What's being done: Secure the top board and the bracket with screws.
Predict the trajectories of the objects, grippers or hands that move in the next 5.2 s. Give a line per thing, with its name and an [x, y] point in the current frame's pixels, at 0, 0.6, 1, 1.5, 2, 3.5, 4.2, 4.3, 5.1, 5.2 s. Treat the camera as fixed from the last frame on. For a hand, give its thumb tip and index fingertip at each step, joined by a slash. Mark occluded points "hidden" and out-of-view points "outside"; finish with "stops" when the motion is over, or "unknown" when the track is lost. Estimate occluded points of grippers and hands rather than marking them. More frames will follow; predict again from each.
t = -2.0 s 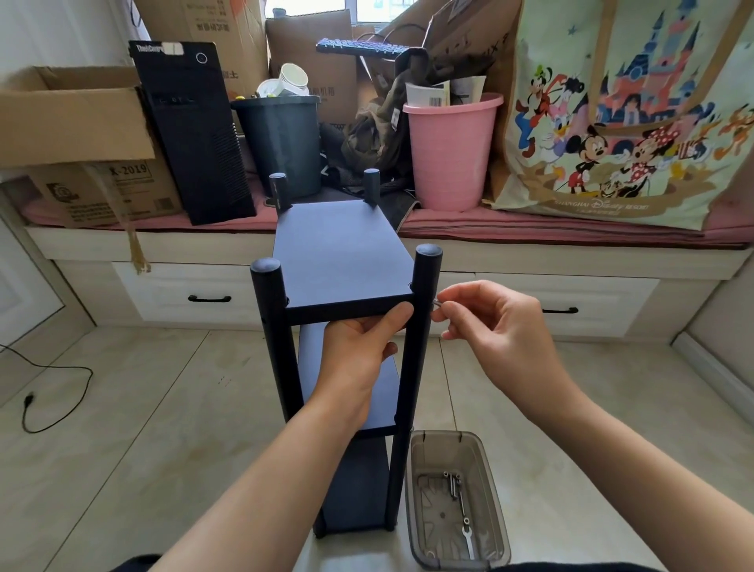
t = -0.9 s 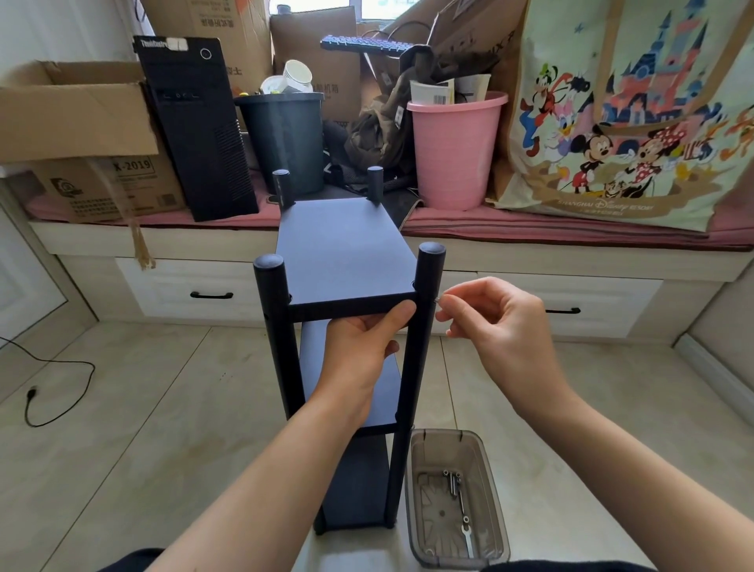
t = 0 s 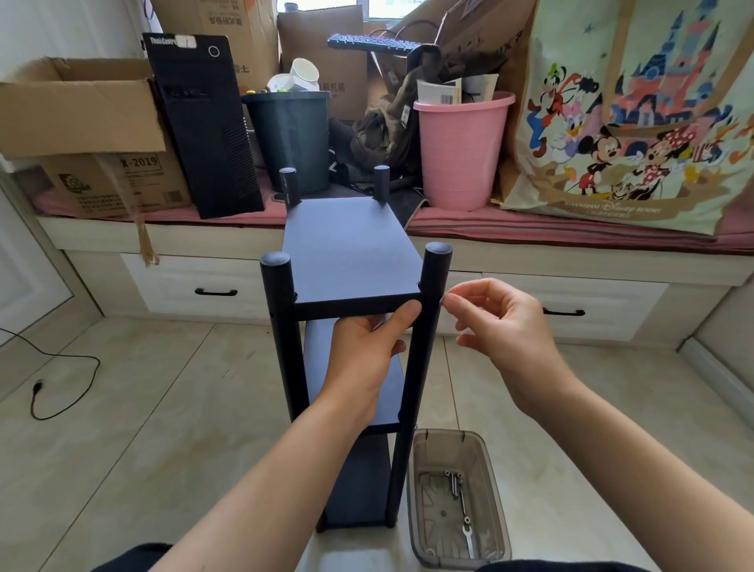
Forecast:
black three-tier shelf rack: [355, 351] [322, 358] [298, 362] [298, 361] [296, 363] [296, 356] [333, 351] [341, 347] [380, 340] [386, 338]
silver screw: [443, 301] [394, 317] [356, 321] [356, 320] [357, 321] [355, 320] [357, 315] [361, 311] [369, 308] [373, 308]
left hand: [415, 298]/[413, 280] [365, 309]/[370, 295] [328, 309]/[305, 299] [362, 321]/[349, 280] [360, 320]/[351, 278] [357, 321]/[350, 285] [366, 313]/[349, 283] [370, 308]/[352, 280] [378, 305]/[372, 284] [381, 306]/[379, 289]
right hand: [443, 298]/[446, 298] [393, 315]/[379, 267] [356, 320]/[350, 269] [370, 282]/[359, 276] [337, 269]/[320, 282] [337, 266]/[317, 279] [445, 345]/[426, 353] [462, 376]/[447, 381] [449, 477]/[453, 482] [452, 476]/[454, 481]

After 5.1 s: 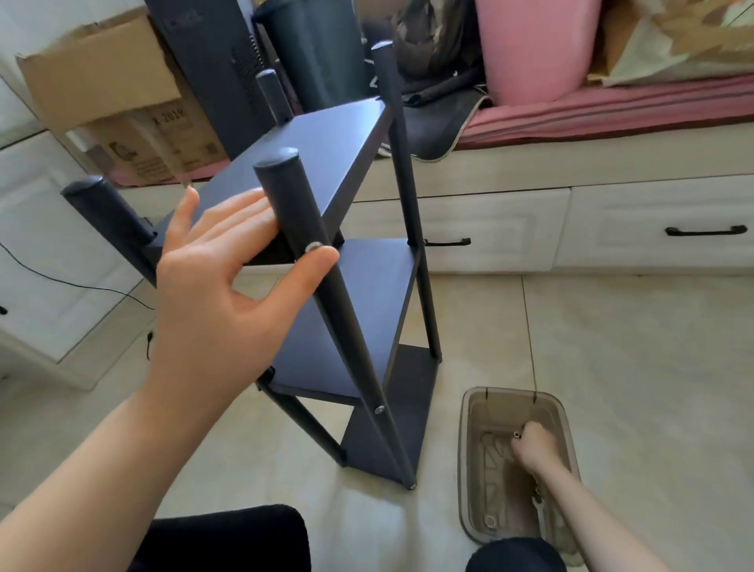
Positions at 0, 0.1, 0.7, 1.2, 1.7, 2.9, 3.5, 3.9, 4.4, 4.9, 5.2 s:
black three-tier shelf rack: [336, 295] [341, 291] [340, 285] [341, 278] [320, 298] [187, 327] [108, 375] [173, 404] [224, 404] [245, 399] [245, 401]
silver screw: [313, 248] [316, 246] [319, 245] [321, 246] [334, 245] hidden hidden hidden [141, 508] [168, 517] [155, 523]
small metal nut: [516, 435] [516, 434] hidden hidden [492, 424] hidden hidden hidden hidden hidden hidden
left hand: [324, 242]/[320, 210] [327, 243]/[324, 218] [333, 241]/[330, 210] [337, 241]/[334, 213] [342, 244]/[334, 204] [149, 218]/[157, 206] outside [56, 486]/[77, 465] [135, 519]/[150, 489] [172, 527]/[164, 486] [170, 525]/[160, 460]
right hand: [516, 441]/[522, 446] [520, 439]/[523, 445] [517, 441]/[508, 448] [502, 430]/[505, 438] [490, 429]/[497, 422] [237, 252]/[222, 278] [98, 332]/[94, 350] [134, 421]/[137, 437] [185, 445]/[183, 459] [205, 452]/[206, 468] [217, 458]/[213, 475]

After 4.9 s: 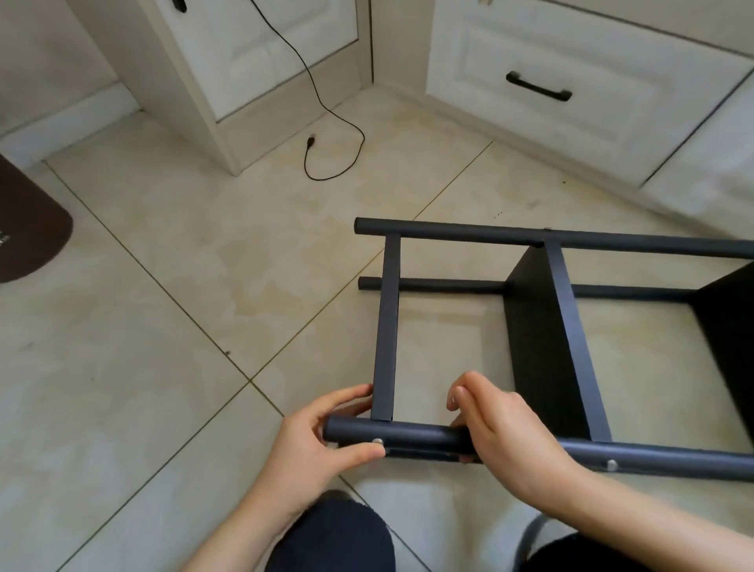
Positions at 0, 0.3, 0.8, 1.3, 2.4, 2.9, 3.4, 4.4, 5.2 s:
silver screw: [377, 442] [373, 454] [372, 458] stops
left hand: [381, 460]/[373, 392] [382, 459]/[392, 364] [384, 470]/[395, 393] [390, 472]/[391, 397] [389, 473]/[398, 407] stops
right hand: [455, 386]/[450, 410] [451, 393]/[442, 415] [441, 417]/[441, 434] [454, 409]/[454, 428] [387, 428]/[387, 428] [382, 427]/[387, 428] [378, 430]/[385, 431] [380, 440]/[387, 436] [380, 438]/[390, 438]

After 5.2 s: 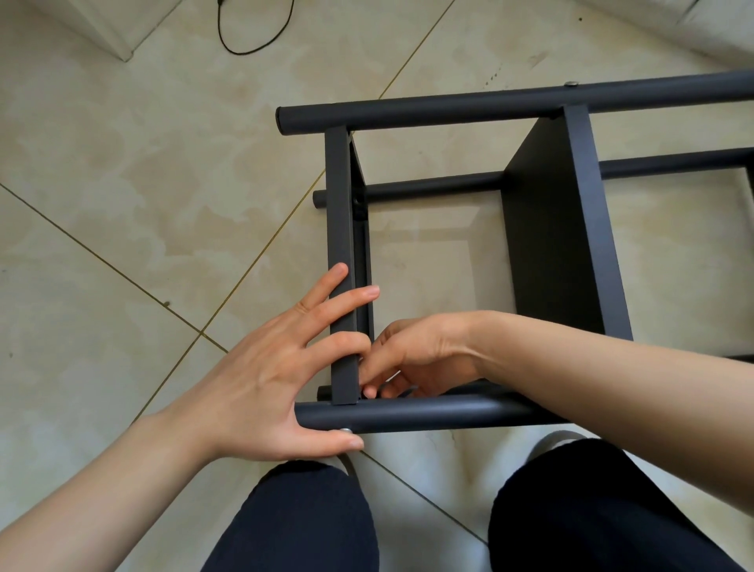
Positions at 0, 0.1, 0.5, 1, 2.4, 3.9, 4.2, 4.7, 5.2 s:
black three-tier shelf rack: [567, 249] [566, 249] [565, 248] [565, 249] [562, 249] [562, 250] [564, 258] [575, 273] [587, 261]
silver screw: [345, 430] [344, 430] [345, 431] [345, 430] [343, 432] [342, 431] [342, 436] [344, 452] [344, 452]
left hand: [369, 440]/[375, 358] [369, 440]/[375, 358] [370, 441]/[375, 357] [371, 441]/[376, 358] [368, 439]/[374, 358] [367, 440]/[373, 358] [362, 436]/[382, 338] [364, 447]/[328, 341] [379, 385]/[352, 333]
right hand: [354, 391]/[364, 397] [349, 392]/[359, 398] [351, 390]/[367, 397] [354, 393]/[365, 399] [351, 393]/[368, 399] [359, 389]/[365, 392] [356, 387]/[360, 393] [387, 421]/[373, 396] [397, 391]/[385, 378]

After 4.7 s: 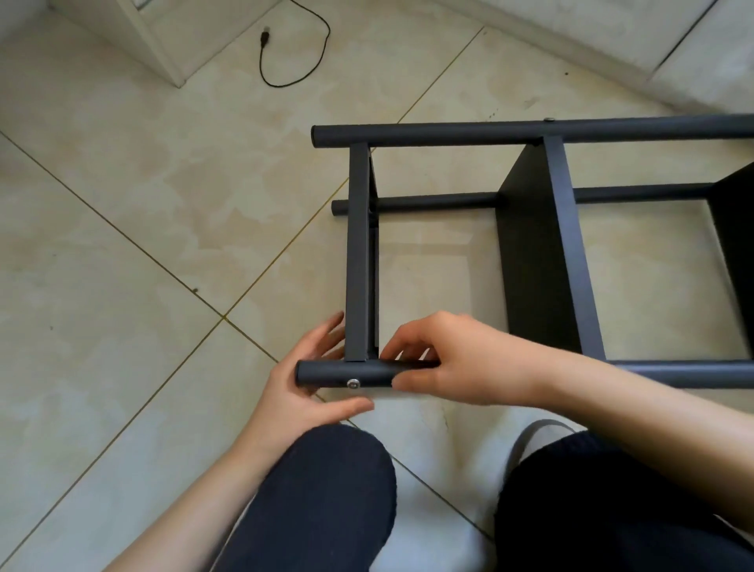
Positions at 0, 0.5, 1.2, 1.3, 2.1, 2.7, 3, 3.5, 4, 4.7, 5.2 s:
black three-tier shelf rack: [548, 259] [559, 252] outside hidden hidden hidden hidden hidden hidden hidden hidden
left hand: [368, 406]/[341, 315] [382, 362]/[360, 316] [414, 231]/[440, 86] unknown
right hand: [389, 378]/[377, 361] [400, 346]/[389, 341] [654, 148]/[588, 160] unknown

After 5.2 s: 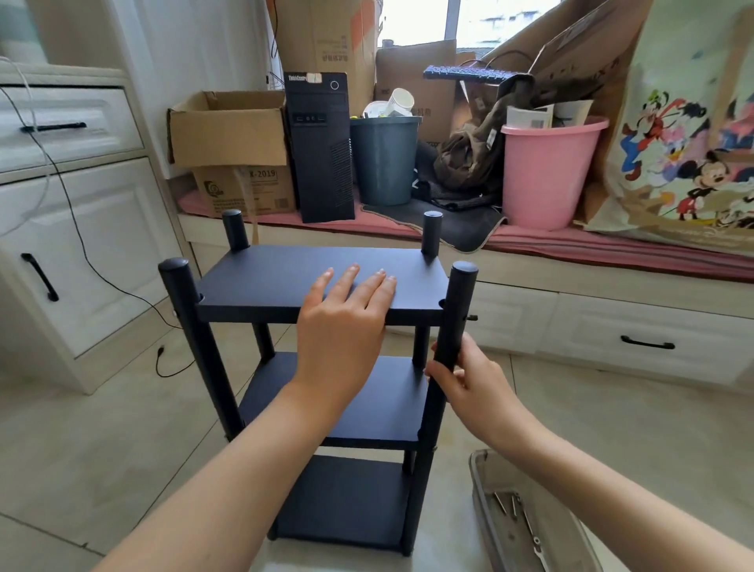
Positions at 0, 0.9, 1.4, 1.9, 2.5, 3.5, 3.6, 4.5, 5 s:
black three-tier shelf rack: [339, 389] [320, 383] [301, 384] [304, 381] [330, 382] stops
left hand: [360, 311]/[377, 281] [398, 329]/[404, 316] [384, 284]/[392, 295] [386, 293]/[386, 307] [358, 295]/[357, 305] [294, 288]/[279, 300] [270, 281]/[273, 294] [352, 307]/[369, 260] [357, 316]/[372, 284]
right hand: [429, 362]/[433, 357] [409, 358]/[414, 350] [388, 370]/[396, 364] [388, 371]/[397, 359] [338, 382]/[360, 378] [394, 313]/[399, 310] [393, 314]/[399, 308] [382, 336]/[393, 321] [382, 338]/[391, 325]

